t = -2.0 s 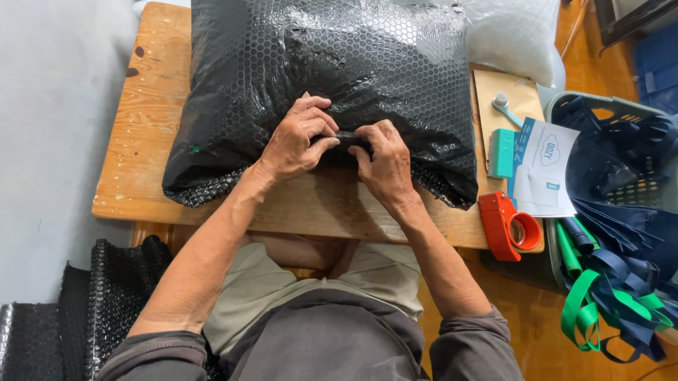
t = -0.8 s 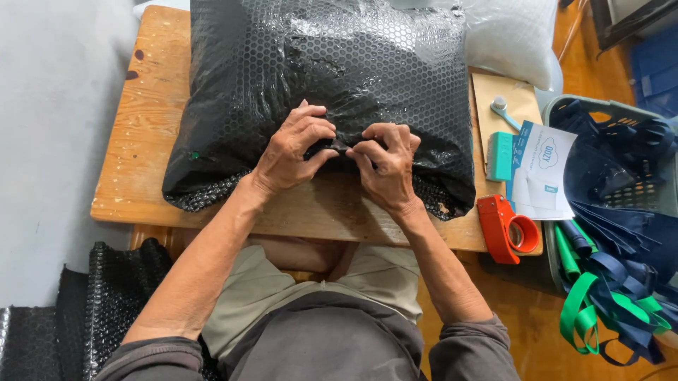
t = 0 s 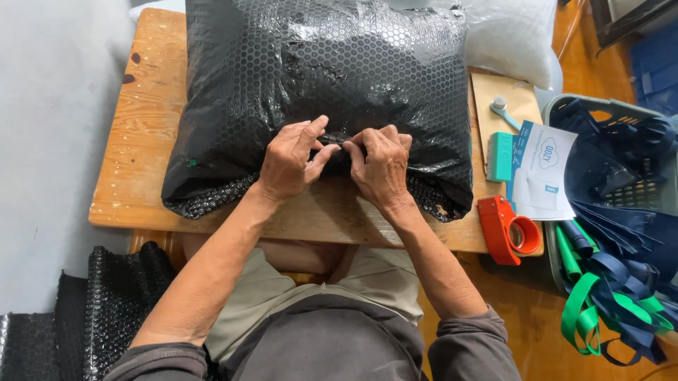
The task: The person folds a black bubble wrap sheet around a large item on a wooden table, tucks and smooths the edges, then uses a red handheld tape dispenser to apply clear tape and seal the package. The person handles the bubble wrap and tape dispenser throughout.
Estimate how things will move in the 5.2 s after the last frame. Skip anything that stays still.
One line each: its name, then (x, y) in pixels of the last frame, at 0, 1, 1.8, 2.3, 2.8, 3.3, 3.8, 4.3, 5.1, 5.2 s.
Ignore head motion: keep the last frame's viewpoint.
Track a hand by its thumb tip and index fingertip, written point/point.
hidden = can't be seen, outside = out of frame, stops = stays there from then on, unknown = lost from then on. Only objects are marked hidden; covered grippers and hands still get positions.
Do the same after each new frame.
left hand: (335, 144)/(328, 118) (334, 121)/(330, 103) (332, 131)/(323, 104) (333, 140)/(324, 103) (322, 148)/(324, 104) (320, 157)/(323, 104) (330, 144)/(324, 104) (322, 124)/(325, 104) (331, 133)/(324, 106) (323, 133)/(326, 106)
right hand: (344, 143)/(354, 145) (337, 132)/(381, 103) (359, 137)/(384, 106) (338, 141)/(378, 102) (346, 152)/(376, 103) (346, 155)/(375, 102) (355, 142)/(375, 104) (364, 134)/(375, 103) (362, 145)/(377, 103) (378, 146)/(385, 106)

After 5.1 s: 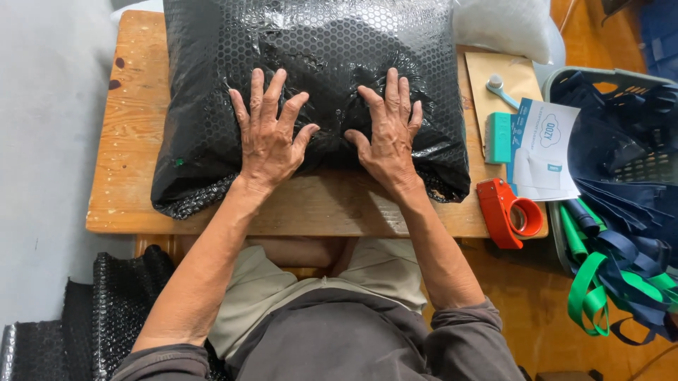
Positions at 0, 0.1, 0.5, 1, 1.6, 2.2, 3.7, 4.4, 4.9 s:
black bubble wrap package: (311, 85) (311, 85) (312, 84) (316, 88) (316, 87) (316, 88) (321, 89) stops
left hand: (316, 125)/(306, 98) (308, 126)/(307, 98) (347, 164)/(344, 137) (392, 149)/(399, 148) (413, 155)/(407, 159) (418, 159)/(411, 157) (451, 187)/(461, 173) (450, 180)/(457, 151) (348, 148)/(323, 98)
right hand: (350, 136)/(361, 91) (366, 136)/(369, 93) (404, 182)/(419, 175) (443, 170)/(438, 168) (433, 181)/(441, 166) (453, 192)/(472, 200) (466, 185)/(460, 192) (458, 177)/(459, 184) (458, 173)/(458, 181)

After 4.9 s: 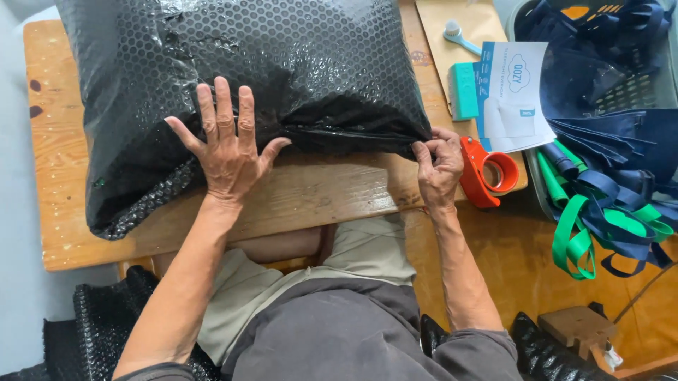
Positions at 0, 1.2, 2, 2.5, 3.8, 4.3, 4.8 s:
left hand: (289, 138)/(247, 88) (368, 151)/(361, 143) (392, 145)/(382, 148) (394, 132)/(386, 137) (395, 139)/(382, 134) (393, 135)/(384, 138) (390, 135)/(382, 143)
right hand: (418, 141)/(420, 149) (405, 158)/(409, 162) (405, 158)/(408, 163) (402, 169)/(420, 164) (397, 160)/(416, 149) (405, 147)/(411, 151) (399, 161)/(412, 155)

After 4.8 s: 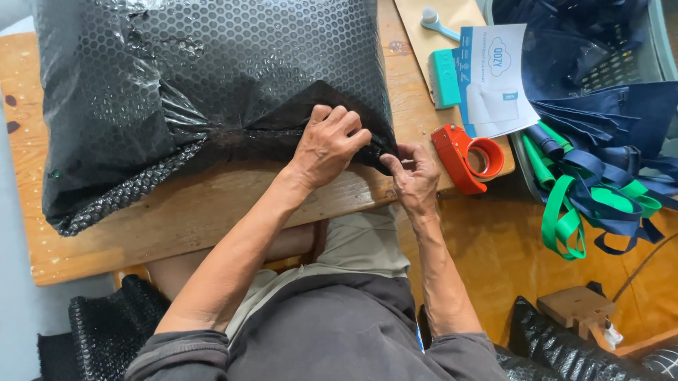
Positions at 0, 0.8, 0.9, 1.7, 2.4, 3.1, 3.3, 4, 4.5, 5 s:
black bubble wrap package: (212, 78) (211, 92) stops
red tape dispenser: (466, 158) (422, 225) (392, 241) (335, 256) (322, 253) (326, 258) (324, 254) (308, 231) (271, 227) (439, 215)
strip of clear tape: hidden hidden hidden hidden hidden (292, 234) (291, 232) (276, 216) (328, 272) (281, 215)
left hand: (366, 130)/(359, 139) (335, 205)/(340, 192) (321, 208)/(336, 198) (316, 224)/(306, 208) (298, 220)/(283, 201) (282, 212)/(266, 198) (283, 214)/(267, 198) (293, 225)/(292, 217) (353, 308)/(353, 305) (239, 219)/(260, 194)
right hand: (380, 155)/(393, 148) (411, 238)/(415, 234) (386, 253)/(389, 248) (335, 271)/(338, 261) (316, 285)/(333, 263) (321, 286)/(337, 267) (317, 280)/(335, 261) (303, 256)/(320, 242) (267, 255)/(298, 246) (419, 239)/(442, 232)

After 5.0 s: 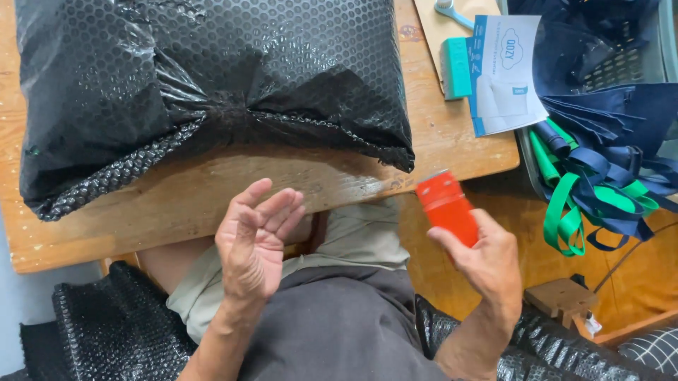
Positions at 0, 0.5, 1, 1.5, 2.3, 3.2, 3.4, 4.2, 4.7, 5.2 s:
red tape dispenser: (448, 210) (467, 148) (473, 155) stops
strip of clear tape: (289, 205) (329, 207) (357, 213) (392, 216) (415, 155) (414, 142) (417, 139) (419, 139) (354, 139) (350, 122)
left hand: (246, 209)/(266, 182) (260, 198)/(306, 183) (302, 219)/(331, 190) (394, 219)/(374, 179) (394, 137)/(397, 140) (399, 121)/(402, 125) (397, 119)/(400, 117) (395, 158)/(393, 124) (408, 164)/(404, 126) (415, 158)/(407, 127)
right hand: (427, 233)/(450, 226) (443, 162)/(487, 141) (366, 210)/(360, 210) (416, 217)/(415, 220) (398, 158)/(435, 149) (407, 137)/(438, 133) (407, 134)/(447, 129) (407, 135)/(449, 125) (362, 143)/(369, 139) (355, 124)/(363, 123)

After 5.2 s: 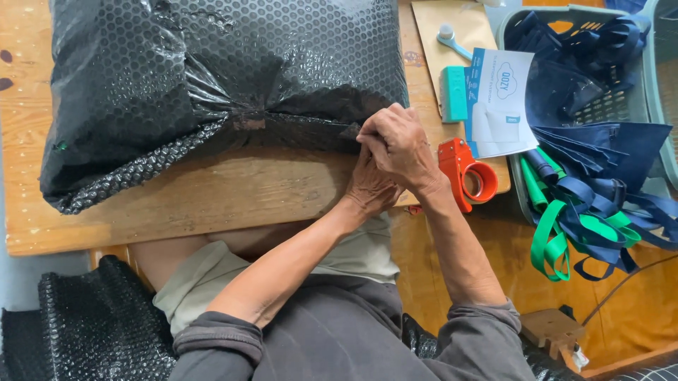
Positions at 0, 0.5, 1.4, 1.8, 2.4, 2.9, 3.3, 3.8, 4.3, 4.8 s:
strip of clear tape: (353, 132) (354, 128) (359, 119) (359, 121) (360, 125) stops
left hand: (411, 173)/(406, 144) (409, 173)/(410, 143) (414, 179)/(408, 139) (412, 179)/(410, 141) (421, 179)/(413, 138) (410, 177)/(410, 154) (421, 180)/(408, 144) (424, 182)/(413, 137) (418, 174)/(416, 141) (418, 182)/(414, 145)
right hand: (357, 135)/(364, 134) (350, 123)/(369, 115) (353, 106)/(401, 56) (365, 99)/(397, 67) (359, 119)/(398, 70) (338, 138)/(388, 68) (359, 136)/(387, 70) (377, 117)/(388, 72) (352, 124)/(384, 74) (364, 110)/(382, 73)

